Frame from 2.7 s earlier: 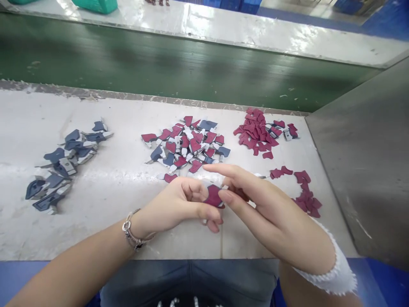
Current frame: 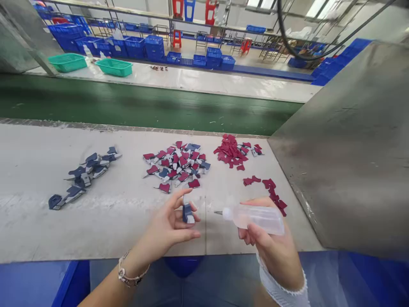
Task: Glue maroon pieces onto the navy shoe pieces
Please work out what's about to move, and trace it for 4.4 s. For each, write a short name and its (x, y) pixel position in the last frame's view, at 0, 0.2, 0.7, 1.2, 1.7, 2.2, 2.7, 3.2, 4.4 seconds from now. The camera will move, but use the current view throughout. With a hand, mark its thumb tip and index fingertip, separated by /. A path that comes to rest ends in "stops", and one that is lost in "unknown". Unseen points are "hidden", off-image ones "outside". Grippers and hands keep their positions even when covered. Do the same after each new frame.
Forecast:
clear glue bottle: (254, 219) (241, 229) (219, 249) (216, 252) (214, 257) (212, 262) (222, 277) (224, 274) (257, 255)
navy and grey shoe piece: (188, 212) (191, 223) (189, 227) (190, 230) (189, 230) (187, 228) (186, 226) (187, 225) (186, 231)
left hand: (200, 229)/(191, 191) (202, 235)/(193, 202) (201, 243)/(190, 210) (199, 246)/(192, 211) (199, 245)/(189, 211) (193, 246)/(187, 210) (199, 240)/(185, 208) (198, 235)/(185, 207) (202, 243)/(185, 220)
right hand: (247, 218)/(244, 208) (238, 235)/(233, 209) (203, 245)/(211, 232) (199, 241)/(210, 248) (195, 246)/(205, 253) (189, 250)/(201, 259) (199, 256)/(212, 275) (204, 247)/(219, 274) (220, 246)/(228, 224)

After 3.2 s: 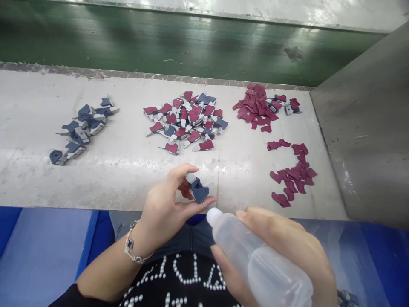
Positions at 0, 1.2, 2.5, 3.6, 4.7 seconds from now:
clear glue bottle: (258, 263) (316, 244) (237, 148) stops
navy and grey shoe piece: (198, 189) (196, 195) (194, 183) (202, 179) (207, 193)
flat maroon piece: (273, 145) (273, 145) (274, 144) (216, 184) (211, 199)
left hand: (211, 200)/(195, 169) (216, 209)/(196, 184) (204, 192)/(195, 179) (204, 187)/(202, 177) (213, 208)/(209, 193)
right hand: (224, 220)/(245, 254) (246, 219)/(261, 195) (277, 149)/(271, 143) (222, 185)/(226, 181) (216, 184)/(213, 192)

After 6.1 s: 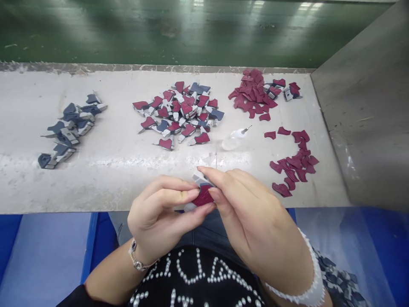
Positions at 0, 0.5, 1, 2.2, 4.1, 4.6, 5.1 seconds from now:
navy and grey shoe piece: (202, 186) (212, 193) (221, 200) (210, 193) hidden (175, 152) (175, 152)
flat maroon piece: (203, 197) (211, 206) (215, 217) (203, 203) hidden hidden hidden
navy and grey shoe piece: (93, 108) (93, 108) (93, 108) (93, 108) (93, 108) (109, 109) (130, 110)
left hand: (207, 205)/(197, 196) (212, 212)/(210, 204) (217, 222)/(215, 213) (213, 215)/(202, 201) (156, 111)/(149, 96) (99, 114)/(98, 104) (131, 102)/(131, 107)
right hand: (215, 191)/(199, 170) (221, 195)/(207, 191) (224, 203)/(213, 200) (213, 200)/(203, 189) unknown

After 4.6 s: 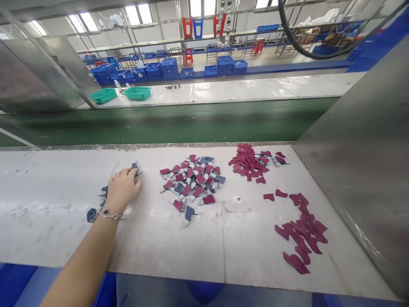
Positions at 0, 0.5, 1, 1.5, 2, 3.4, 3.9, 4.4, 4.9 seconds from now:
clear glue bottle: (234, 204) (234, 204) (244, 210) (233, 227) (224, 228) (224, 249) (227, 247) (231, 237) (228, 220)
navy and grey shoe piece: (146, 177) (162, 181) (197, 205) (198, 211) (195, 210) stops
left hand: (140, 178)/(140, 171) (165, 178)/(163, 179) (205, 214)/(200, 188) (209, 219)/(197, 200) (207, 219)/(193, 194) (209, 219)/(192, 193) (208, 215)/(194, 196) (208, 215)/(194, 195) (209, 217)/(193, 200)

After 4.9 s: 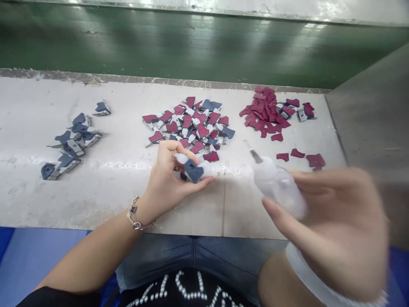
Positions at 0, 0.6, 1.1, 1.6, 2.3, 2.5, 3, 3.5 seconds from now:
clear glue bottle: (245, 186) (235, 167) stops
navy and grey shoe piece: (192, 170) (194, 165) (199, 175) (212, 211) (212, 212) (214, 217) stops
flat maroon piece: (282, 156) (282, 156) (282, 174) (237, 224) (219, 217) (221, 223) (220, 237) (216, 234)
left hand: (212, 180)/(191, 157) (209, 176)/(196, 157) (217, 192)/(200, 172) (218, 216)/(213, 208) (221, 223)/(218, 214) (222, 227)/(217, 220) (224, 239)/(220, 240) (220, 235)/(212, 242)

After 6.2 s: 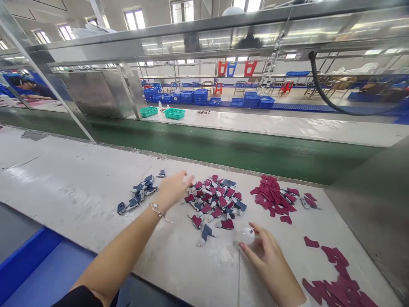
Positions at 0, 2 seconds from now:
clear glue bottle: (246, 236) (261, 246)
navy and grey shoe piece: (162, 174) (223, 230)
left hand: (194, 180)/(186, 178) (231, 240)/(223, 221)
right hand: (244, 239)/(247, 225) (246, 245)/(254, 237)

